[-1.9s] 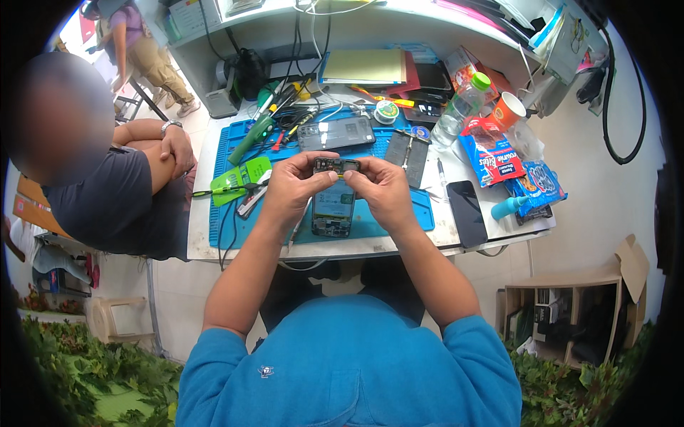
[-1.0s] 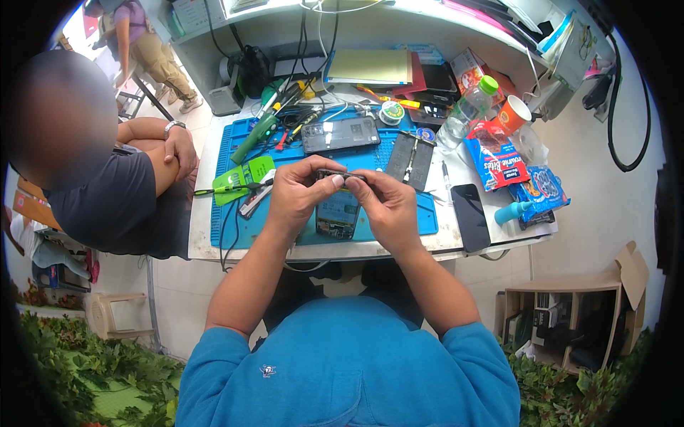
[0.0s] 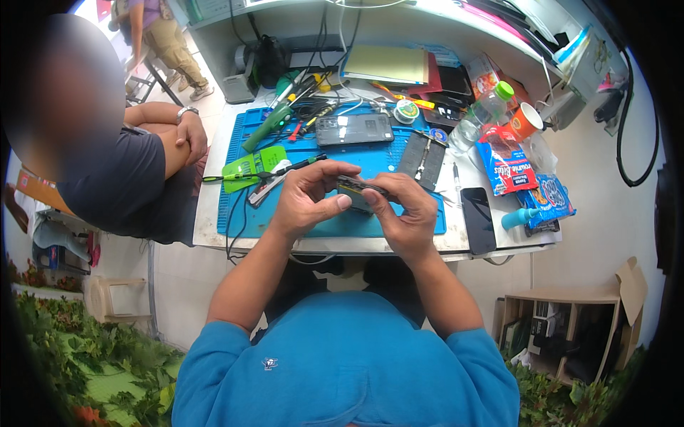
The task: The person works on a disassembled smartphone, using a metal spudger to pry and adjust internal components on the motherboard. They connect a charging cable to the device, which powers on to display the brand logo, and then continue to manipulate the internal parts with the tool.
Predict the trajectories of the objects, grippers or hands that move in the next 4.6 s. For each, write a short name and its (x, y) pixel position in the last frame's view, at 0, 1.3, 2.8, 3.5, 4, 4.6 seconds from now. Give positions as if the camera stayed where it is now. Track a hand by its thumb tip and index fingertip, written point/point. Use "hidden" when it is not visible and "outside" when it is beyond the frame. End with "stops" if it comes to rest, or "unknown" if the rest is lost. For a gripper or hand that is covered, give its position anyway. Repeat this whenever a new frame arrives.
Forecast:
disassembled smartphone: (360, 192) (360, 182) (383, 217) (391, 220) stops
black charging cable: (229, 224) (229, 224) (229, 224) (226, 233) (238, 245) (229, 245)
left hand: (350, 199)/(354, 171) (348, 183)/(344, 169) (241, 274)/(230, 271) (240, 227)/(252, 230) (193, 225)/(194, 216) (192, 189)/(198, 181)
right hand: (365, 195)/(370, 182) (353, 213)/(356, 174) (374, 187)/(369, 191) (372, 197)/(376, 202) (371, 203)/(376, 206) (368, 210)/(374, 212)

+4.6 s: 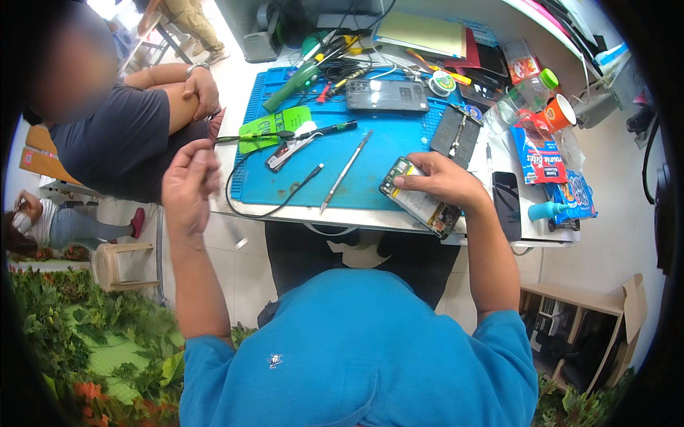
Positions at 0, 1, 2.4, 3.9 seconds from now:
black charging cable: (242, 212) (272, 211) (287, 175) (289, 175)
left hand: (203, 152)/(209, 143) (285, 237)/(284, 215) (375, 186)/(377, 179) (376, 189)/(380, 181)

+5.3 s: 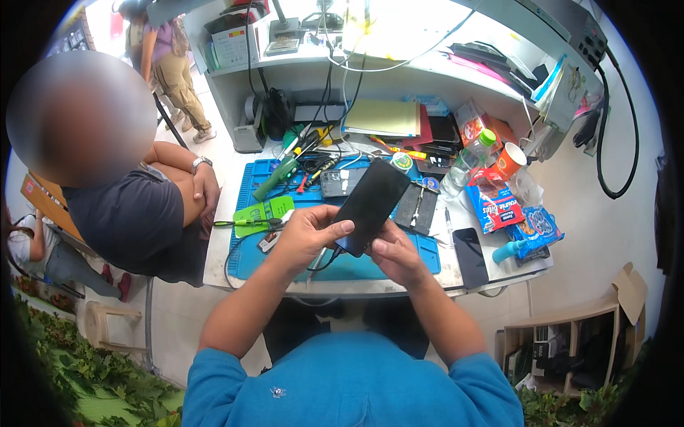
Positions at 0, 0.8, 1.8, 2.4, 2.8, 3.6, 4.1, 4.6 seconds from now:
disassembled smartphone: (371, 206) (396, 213) (401, 216) (400, 215) (394, 214) (391, 230) (388, 230) (385, 226)
black charging cable: (320, 267) (333, 259) (333, 259) (333, 259) (333, 259) (333, 259) (326, 249) (324, 245)
left hand: (351, 227)/(353, 220) (304, 238)/(304, 236) (308, 236)/(307, 235) (309, 237)/(307, 236) (327, 246)/(320, 237) (363, 255)/(359, 234) (347, 248)/(345, 235) (344, 244)/(343, 233)
right hand: (378, 242)/(358, 211) (429, 216)/(386, 204) (438, 219)/(392, 207) (435, 219)/(391, 207) (428, 216)/(386, 203) (396, 215)/(377, 202) (383, 220)/(374, 204) (366, 246)/(366, 203)

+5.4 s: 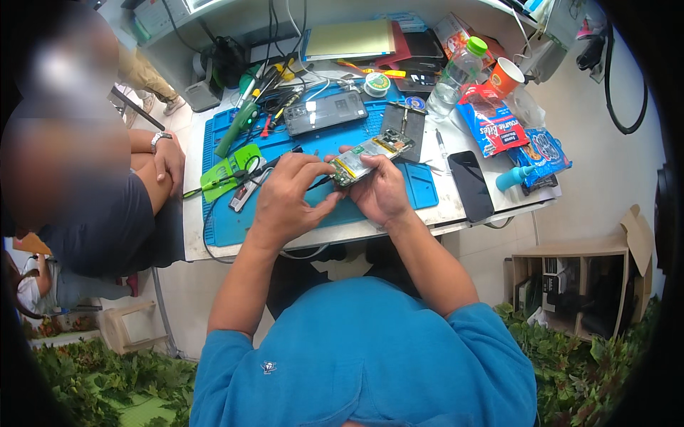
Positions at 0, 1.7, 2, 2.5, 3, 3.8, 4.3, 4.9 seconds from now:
disassembled smartphone: (370, 158) (371, 154) (375, 154) (372, 155) (367, 131) (359, 129) (355, 130) (353, 129)
black charging cable: (314, 186) (221, 258) (269, 217) (269, 215) (213, 260) (305, 197) (308, 193) (308, 189)
left hand: (333, 189)/(330, 171) (344, 183)/(344, 169) (348, 189)/(349, 174) (347, 184)/(349, 170) (337, 162)/(329, 146) (329, 161)/(327, 150) (322, 159)/(322, 150) (323, 160)/(323, 150)
right hand: (367, 154)/(341, 146) (367, 148)/(343, 144) (370, 155)/(346, 147) (371, 158)/(347, 145) (355, 174)/(356, 136) (346, 167)/(340, 161) stops

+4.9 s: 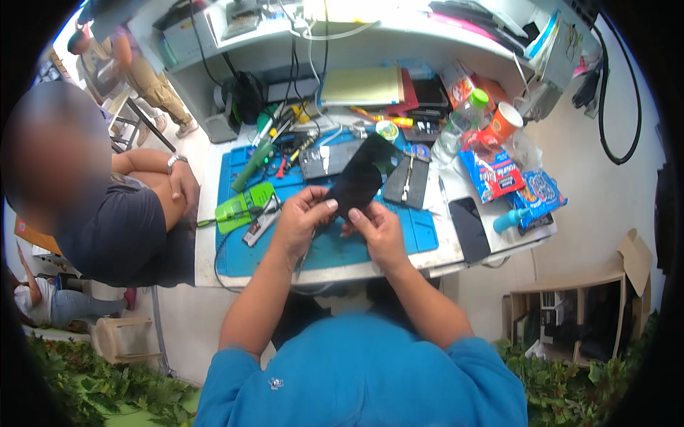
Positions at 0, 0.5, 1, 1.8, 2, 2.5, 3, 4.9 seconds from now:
disassembled smartphone: (362, 176) (373, 177) (383, 184) (381, 184) (382, 185) (385, 183) (387, 184) (373, 187)
black charging cable: (317, 230) (232, 290) (277, 260) (277, 258) (279, 257) (304, 225) (313, 231) (299, 237)
left hand: (333, 204)/(333, 194) (342, 211)/(337, 195) (345, 219)/(342, 212) (345, 219)/(341, 213) (346, 219)/(342, 215) (339, 219)/(338, 211) (345, 225)/(346, 226) (341, 196)/(332, 177)
right hand: (352, 211)/(346, 209) (354, 211)/(354, 200) (357, 210)/(361, 205) (357, 211)/(360, 202) (358, 212)/(362, 203) (362, 206)/(365, 196) (368, 205)/(364, 195) (355, 215)/(353, 207)

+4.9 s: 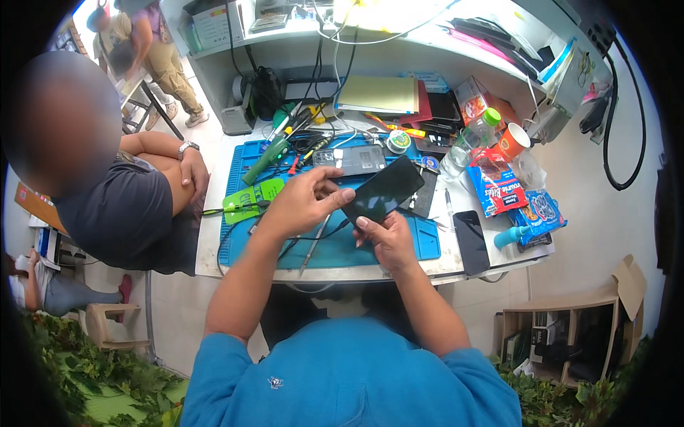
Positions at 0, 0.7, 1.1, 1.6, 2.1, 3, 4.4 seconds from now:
disassembled smartphone: (383, 193) (361, 164) (347, 145) (351, 151) stops
left hand: (352, 199)/(343, 179) (344, 189)/(353, 174) (342, 171)/(344, 152) (346, 183)/(345, 154) (339, 176)/(344, 154) (330, 161)/(344, 155) (330, 161)/(345, 158)
right hand: (363, 219)/(361, 211) (363, 184)/(352, 176) (379, 130)/(336, 132) (379, 139)/(338, 138) stops

